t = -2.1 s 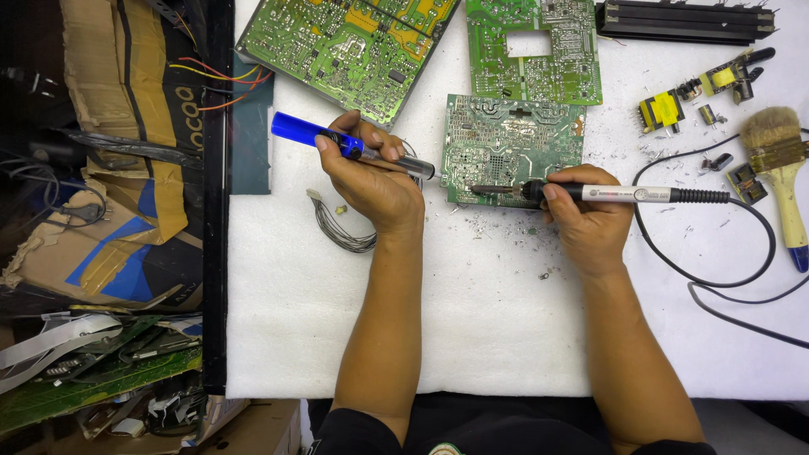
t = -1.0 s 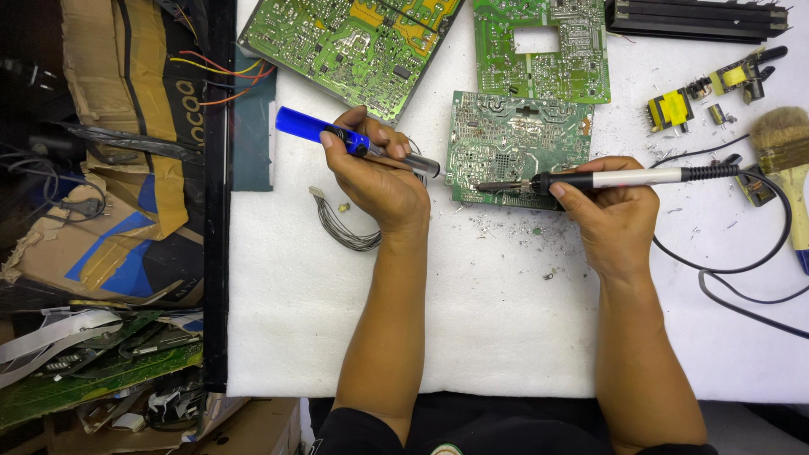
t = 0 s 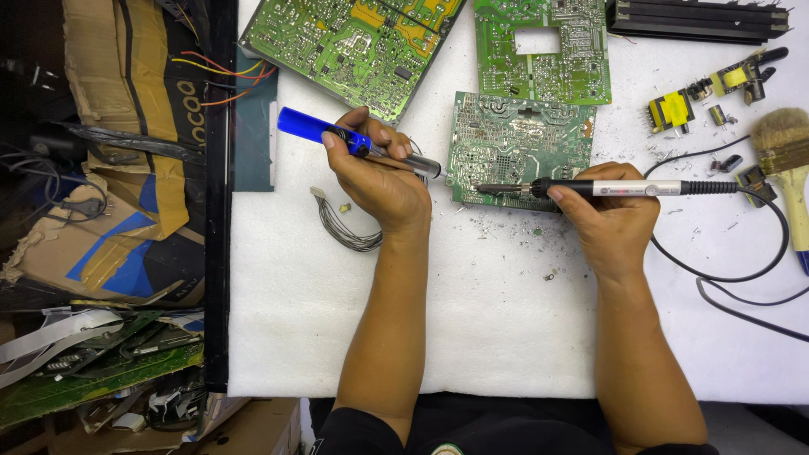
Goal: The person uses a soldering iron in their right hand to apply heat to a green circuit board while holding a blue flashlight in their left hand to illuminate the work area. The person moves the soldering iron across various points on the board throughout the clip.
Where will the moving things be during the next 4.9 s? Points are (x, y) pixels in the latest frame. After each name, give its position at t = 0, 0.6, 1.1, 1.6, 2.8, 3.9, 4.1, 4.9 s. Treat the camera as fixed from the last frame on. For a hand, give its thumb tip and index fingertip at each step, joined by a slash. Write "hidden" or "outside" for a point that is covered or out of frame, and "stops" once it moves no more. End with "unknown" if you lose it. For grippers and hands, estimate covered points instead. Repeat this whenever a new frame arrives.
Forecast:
blue and silver desoldering pump: (363, 145) (362, 145) (362, 145) (362, 146) (362, 148) (384, 146) (390, 144) (420, 144)
white and black soldering iron: (607, 188) (607, 194) (606, 186) (605, 194) (605, 182) (602, 180) (602, 180) (622, 178)
left hand: (328, 137)/(360, 113) (328, 135)/(360, 112) (327, 135)/(360, 112) (326, 135)/(359, 113) (325, 136)/(358, 112) (389, 131)/(365, 102) (396, 130)/(372, 101) (437, 137)/(423, 104)
right hand: (553, 188)/(588, 184) (551, 185)/(588, 190) (550, 187)/(579, 181) (551, 183)/(583, 190) (557, 177)/(577, 185) (549, 181)/(571, 177) (550, 181)/(570, 178) (580, 166)/(590, 180)

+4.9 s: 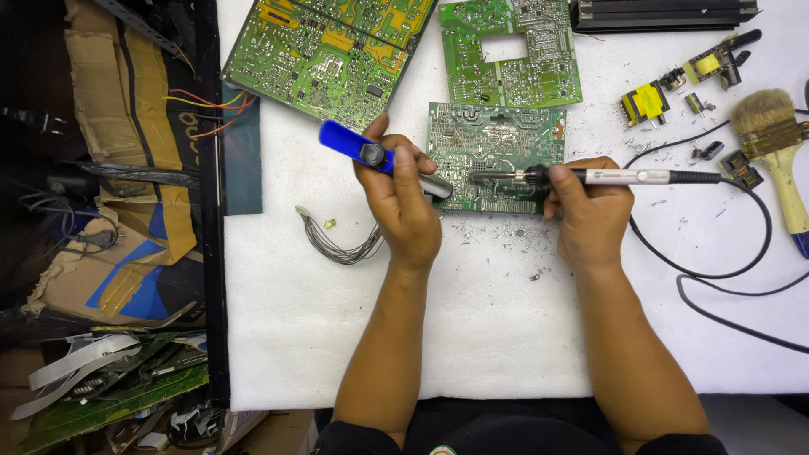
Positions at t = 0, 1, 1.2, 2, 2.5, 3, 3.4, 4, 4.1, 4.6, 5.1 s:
blue and silver desoldering pump: (386, 161) (332, 180) (343, 175) (358, 174) (356, 171) (356, 168) (358, 164) (362, 161) (363, 161) (399, 159) (359, 192)
white and black soldering iron: (595, 176) (580, 186) (576, 187) (576, 177) (574, 167) (562, 136) (556, 126) (557, 119) (558, 122) (630, 157) (634, 170)
left hand: (400, 153)/(385, 122) (297, 161)/(283, 124) (304, 161)/(310, 123) (331, 159)/(335, 125) (339, 156)/(336, 124) (343, 153)/(336, 125) (358, 149)/(339, 123) (364, 148)/(343, 120) (366, 148)/(344, 121) (416, 156)/(398, 119) (291, 186)/(374, 194)
right hand: (553, 167)/(565, 180) (538, 180)/(545, 180) (536, 183)/(542, 184) (536, 176)/(543, 182) (527, 166)/(538, 172) (512, 148)/(528, 152) (503, 149)/(517, 145) (505, 151)/(514, 142) (507, 153)/(516, 144) (573, 158)/(583, 153) (606, 156)/(601, 166)

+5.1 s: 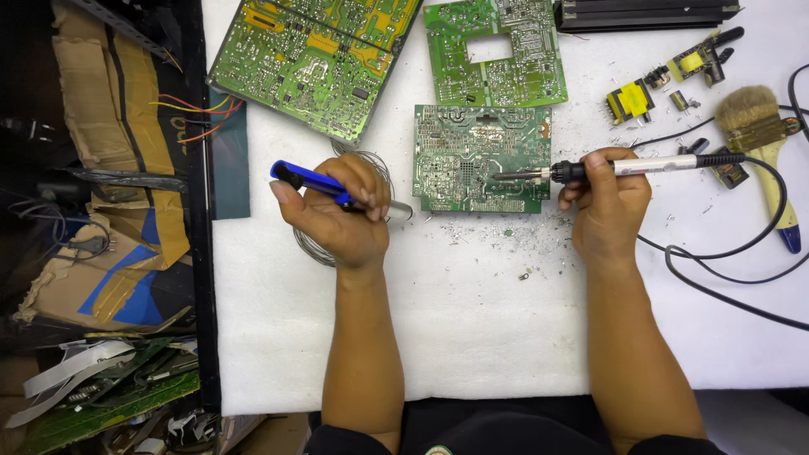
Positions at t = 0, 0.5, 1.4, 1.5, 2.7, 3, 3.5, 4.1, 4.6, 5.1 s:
blue and silver desoldering pump: (343, 193) (340, 172) (392, 160) stops
white and black soldering iron: (621, 167) (604, 176) (601, 180) (601, 180) (601, 207) stops
left hand: (274, 189)/(358, 196) (309, 155)/(308, 121) (400, 148)/(383, 119) stops
right hand: (592, 153)/(588, 163) (564, 167)/(566, 173) (561, 175)/(562, 184) (560, 175)/(562, 183) (542, 203)/(560, 194) (545, 201)/(561, 191) (541, 201)/(561, 190) (539, 204)/(557, 193) stops

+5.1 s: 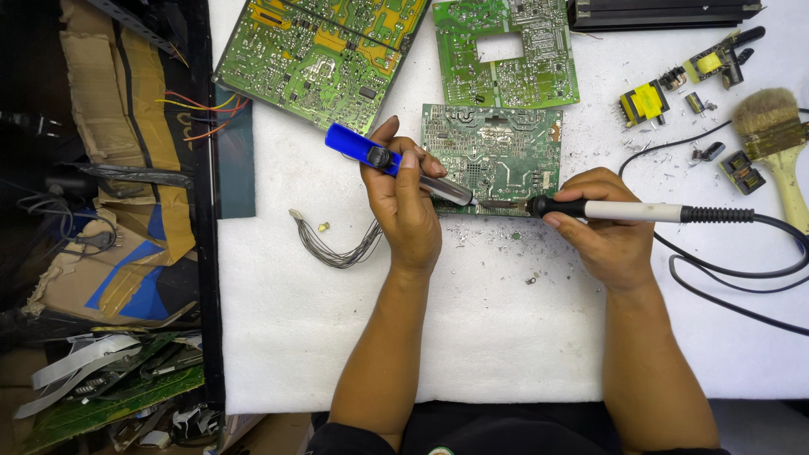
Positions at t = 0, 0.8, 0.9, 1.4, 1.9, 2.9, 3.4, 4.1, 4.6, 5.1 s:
blue and silver desoldering pump: (399, 167) (366, 195) (358, 201) (348, 182) (387, 149) (394, 143) (397, 143) (405, 142) stops
white and black soldering iron: (611, 210) (673, 178) (656, 181) (642, 179) (635, 178) (628, 174) stops
left hand: (408, 156)/(392, 126) (316, 206)/(388, 189) (287, 197)/(378, 209) (311, 168)/(310, 131) (390, 136)/(365, 110) (399, 134)/(367, 100) (401, 135)/(370, 100) (409, 134)/(377, 103) stops
right hand: (547, 213)/(561, 197) (629, 170)/(629, 168) (611, 174)/(613, 172) (606, 169)/(602, 166) (602, 167)/(600, 168) (596, 164)/(594, 165) (592, 165)/(591, 167) stops

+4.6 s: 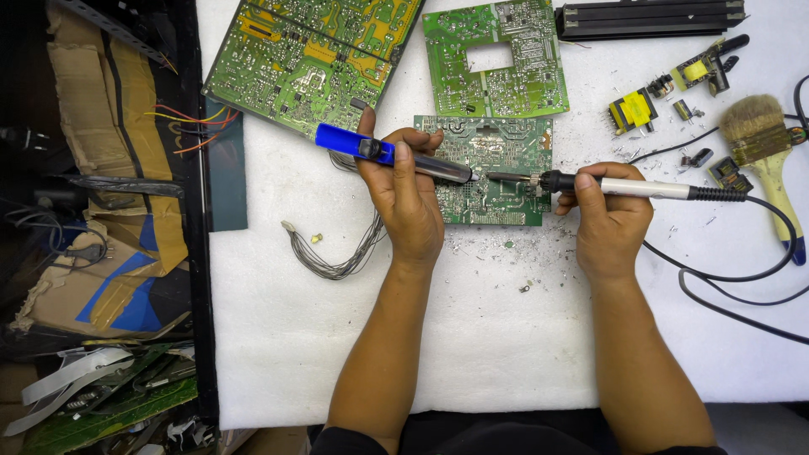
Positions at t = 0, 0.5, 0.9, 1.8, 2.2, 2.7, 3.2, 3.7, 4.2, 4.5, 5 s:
blue and silver desoldering pump: (396, 155) (398, 155) (398, 156) (390, 162) (312, 190) (328, 169) stops
white and black soldering iron: (617, 186) (615, 187) (614, 189) (642, 180) (629, 179) (613, 182) (622, 180) (607, 187) (627, 178) (617, 175) (616, 180)
left hand: (398, 148)/(364, 115) (401, 149)/(367, 116) (402, 149)/(368, 116) (376, 164)/(376, 116) (248, 188)/(307, 160) (287, 171)/(304, 131) (311, 163)/(300, 132) stops
right hand: (582, 176)/(583, 177) (577, 176)/(581, 177) (574, 180)/(578, 181) (618, 164)/(615, 166) (601, 167)/(602, 167) (584, 172)/(584, 169) (600, 170)/(593, 168) (588, 175)/(579, 179) (607, 165)/(596, 171) (598, 164)/(586, 170) (597, 167)/(584, 173)

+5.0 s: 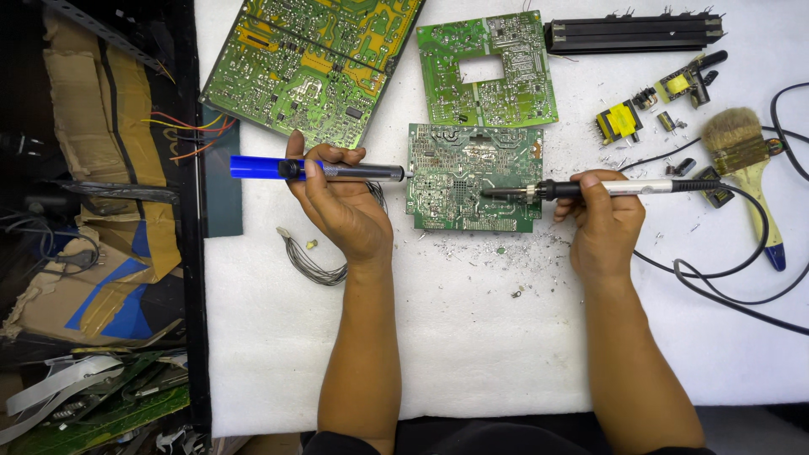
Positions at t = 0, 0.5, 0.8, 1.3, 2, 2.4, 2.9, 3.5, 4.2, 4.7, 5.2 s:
blue and silver desoldering pump: (320, 171) (319, 171) (327, 170) (339, 172) (350, 171) stops
white and black soldering iron: (604, 188) (610, 183) (598, 187) (605, 191) (604, 190) (605, 189) (602, 184) (599, 183) (603, 179) (605, 183) (646, 195)
left hand: (308, 166)/(295, 139) (307, 167)/(296, 139) (318, 168)/(303, 139) (332, 168)/(318, 139) (348, 169)/(331, 137) stops
right hand: (585, 175)/(573, 182) (591, 171)/(579, 177) (582, 175)/(571, 179) (586, 177)/(576, 184) (587, 176)/(574, 184) (588, 174)/(575, 182) (584, 171)/(571, 179) (587, 167)/(572, 177) (588, 166)/(575, 174) (593, 168)/(580, 177) (624, 182)/(617, 189)

